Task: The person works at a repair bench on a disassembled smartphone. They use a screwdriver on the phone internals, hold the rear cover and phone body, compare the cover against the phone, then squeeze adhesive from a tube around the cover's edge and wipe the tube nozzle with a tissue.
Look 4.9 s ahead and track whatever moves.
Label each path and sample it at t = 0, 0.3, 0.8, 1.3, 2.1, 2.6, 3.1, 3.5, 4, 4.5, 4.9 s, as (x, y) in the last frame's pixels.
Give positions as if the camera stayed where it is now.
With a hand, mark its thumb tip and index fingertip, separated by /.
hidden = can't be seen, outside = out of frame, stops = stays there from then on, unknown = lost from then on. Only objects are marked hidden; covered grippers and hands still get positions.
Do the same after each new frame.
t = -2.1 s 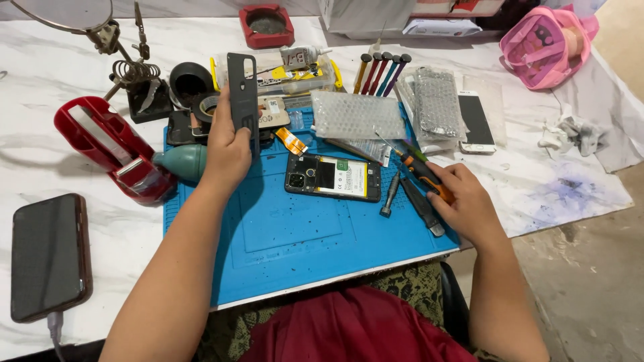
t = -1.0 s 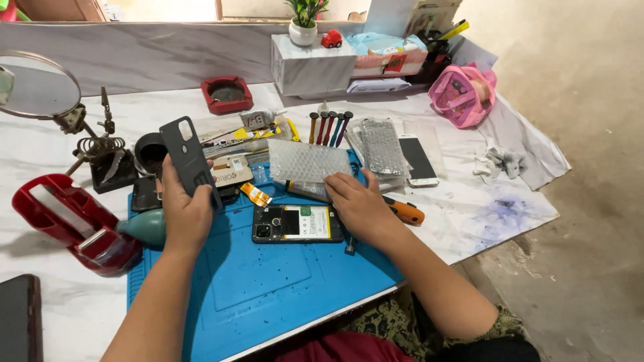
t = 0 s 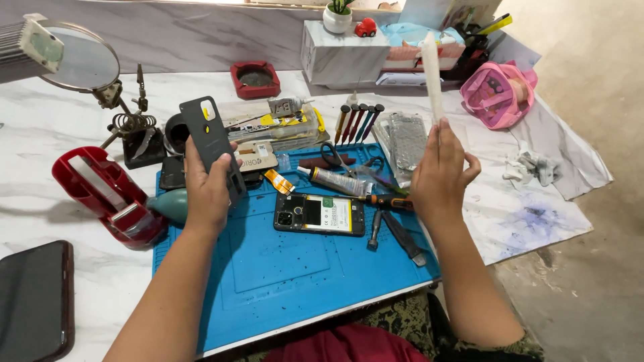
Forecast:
dark phone rear cover: (212, 148) (206, 149) (229, 156) (258, 171) (292, 200) (293, 204) (278, 185) (257, 167) (224, 160) (241, 165) (274, 183)
white bubble wrap sleeve: (433, 80) (413, 135) stops
purple and green toothbrush: (387, 184) (387, 184) (378, 174) (415, 161) (321, 178) (326, 177) (291, 199) (278, 222) (264, 238) (302, 203) (329, 156)
left hand: (224, 159)/(203, 128) (217, 154)/(200, 126) (213, 151)/(234, 135) (234, 153)/(272, 149) (275, 181)/(296, 157) (266, 173)/(305, 159) (227, 162)/(289, 148) (214, 152)/(274, 141) (176, 152)/(231, 121) (201, 150)/(255, 132) (248, 155)/(293, 151)
right hand: (425, 159)/(432, 128) (407, 180)/(401, 158) (389, 187)/(380, 172) (425, 166)/(437, 172) (340, 211)/(326, 185) (349, 209)/(333, 185) (317, 229)/(306, 198) (309, 249)/(291, 224) (307, 258)/(285, 237) (339, 229)/(316, 208) (359, 188)/(337, 164)

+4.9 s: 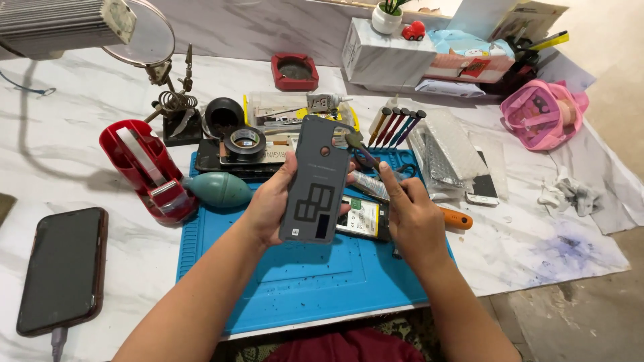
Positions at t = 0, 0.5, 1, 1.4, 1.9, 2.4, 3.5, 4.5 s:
dark phone rear cover: (317, 181) (309, 171) (321, 188) (327, 212) (327, 211) (311, 156) (270, 156) (295, 155)
opened phone body with exposed battery: (354, 216) (354, 216) (354, 216) (354, 216) (354, 216) (354, 216) (348, 220) (393, 147)
purple and green toothbrush: (373, 160) (344, 214) (366, 185) (376, 174) (367, 198) (389, 182) (412, 183) (412, 183)
left hand: (295, 149)/(339, 151) (284, 143)/(328, 143) (302, 161)/(344, 166) (322, 175)/(358, 180) (319, 179)/(353, 182) (305, 162)/(316, 140) (248, 136)/(252, 118) (283, 147)/(252, 113)
right hand: (397, 196)/(380, 169) (380, 232)/(357, 215) (387, 217)/(371, 194) (396, 208)/(386, 183) (390, 223)/(376, 201) (415, 209)/(402, 182) (353, 223)/(350, 198) (389, 159)/(375, 139)

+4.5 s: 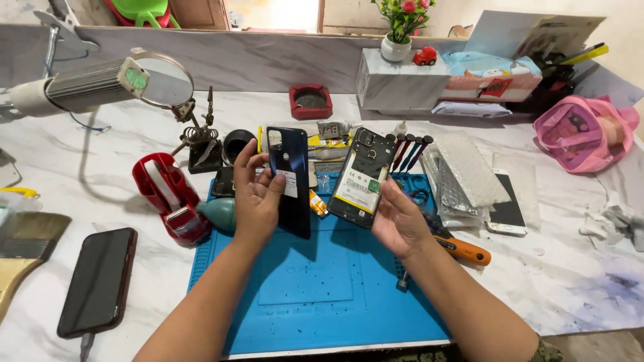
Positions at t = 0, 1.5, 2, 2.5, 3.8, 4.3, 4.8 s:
dark phone rear cover: (290, 180) (329, 203) (329, 203) (330, 203) (348, 209) (333, 223) (324, 256)
opened phone body with exposed battery: (361, 177) (346, 183) (340, 187) (335, 191) (342, 202) (330, 216) (362, 204)
left hand: (278, 173)/(251, 142) (317, 185)/(302, 157) (318, 183)/(303, 154) (314, 182)/(303, 156) (324, 188)/(305, 153) (332, 196)/(313, 161) (299, 209)/(307, 204)
right hand: (383, 184)/(373, 163) (366, 215)/(338, 181) (364, 213)/(337, 181) (360, 210)/(337, 180) (381, 194)/(322, 207) (332, 225)/(325, 195) (369, 198)/(362, 180)

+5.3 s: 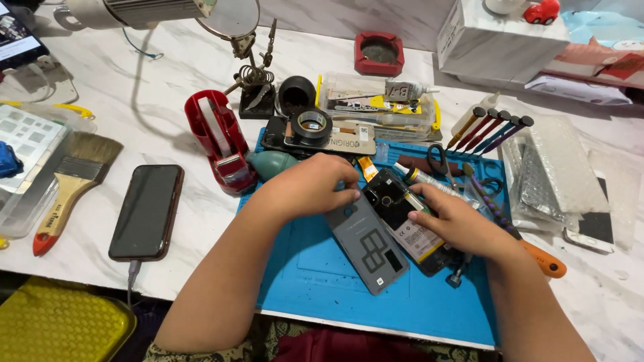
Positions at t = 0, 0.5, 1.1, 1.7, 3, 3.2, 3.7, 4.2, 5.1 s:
black tape roll: (311, 125) (311, 125) (316, 124) (373, 151) (414, 197) (416, 198) (416, 199) (408, 198) (425, 194)
left hand: (354, 191)/(351, 192) (295, 109)/(288, 114) (309, 133)/(325, 110) (366, 163)/(373, 155) (412, 218)/(427, 189) (414, 218)/(428, 191) (417, 221)/(429, 194) (414, 201)/(413, 191) (411, 190)/(405, 145)
right hand: (412, 216)/(399, 195) (411, 206)/(410, 194) (404, 211)/(402, 188) (415, 201)/(432, 155) (432, 192)/(428, 178) (434, 187)/(427, 174) (433, 187)/(425, 173) (426, 189)/(425, 179) (435, 187)/(428, 181)

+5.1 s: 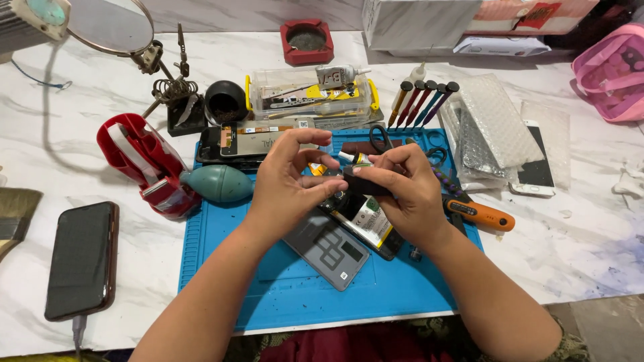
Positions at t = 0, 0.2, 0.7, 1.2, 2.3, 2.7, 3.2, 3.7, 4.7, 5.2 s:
left hand: (344, 183)/(329, 138) (342, 190)/(332, 145) (341, 192)/(330, 154) (345, 192)/(333, 157) (348, 185)/(331, 150) (348, 186)/(333, 150) (346, 193)/(335, 150) (345, 201)/(339, 156) (346, 182)/(320, 175) (344, 190)/(315, 181)
right hand: (369, 175)/(358, 171) (363, 189)/(353, 180) (353, 207)/(350, 192) (352, 200)/(353, 185) (353, 200)/(357, 190) (354, 201)/(358, 193) (352, 209)/(355, 204) (353, 213)/(356, 208) (358, 202)/(363, 198) (363, 198)/(373, 185)

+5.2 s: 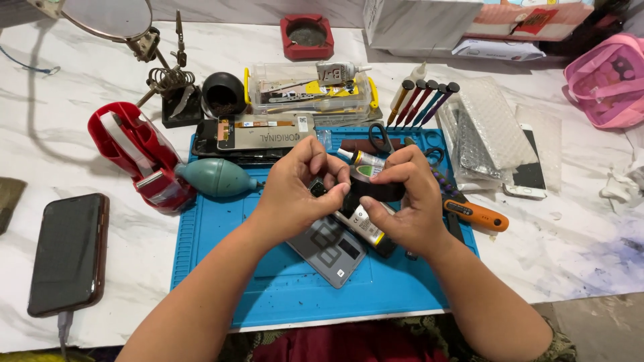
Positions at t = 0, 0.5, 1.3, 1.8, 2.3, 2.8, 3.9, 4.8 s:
black tape roll: (376, 183) (379, 182) (372, 193) (374, 192) (374, 183) (375, 186) (181, 231) (149, 264)
left hand: (347, 186)/(318, 176) (354, 182)/(334, 165) (359, 196)/(349, 174) (363, 198)/(350, 176) (349, 175)/(349, 176) (356, 178)/(356, 179) (203, 221)/(186, 207) (301, 138)/(289, 144)
right hand: (365, 194)/(375, 181) (377, 194)/(385, 177) (377, 209)/(387, 190) (375, 208)/(385, 190) (366, 198)/(381, 186) (367, 203)/(384, 191) (380, 183)/(383, 172) (365, 174)/(368, 178)

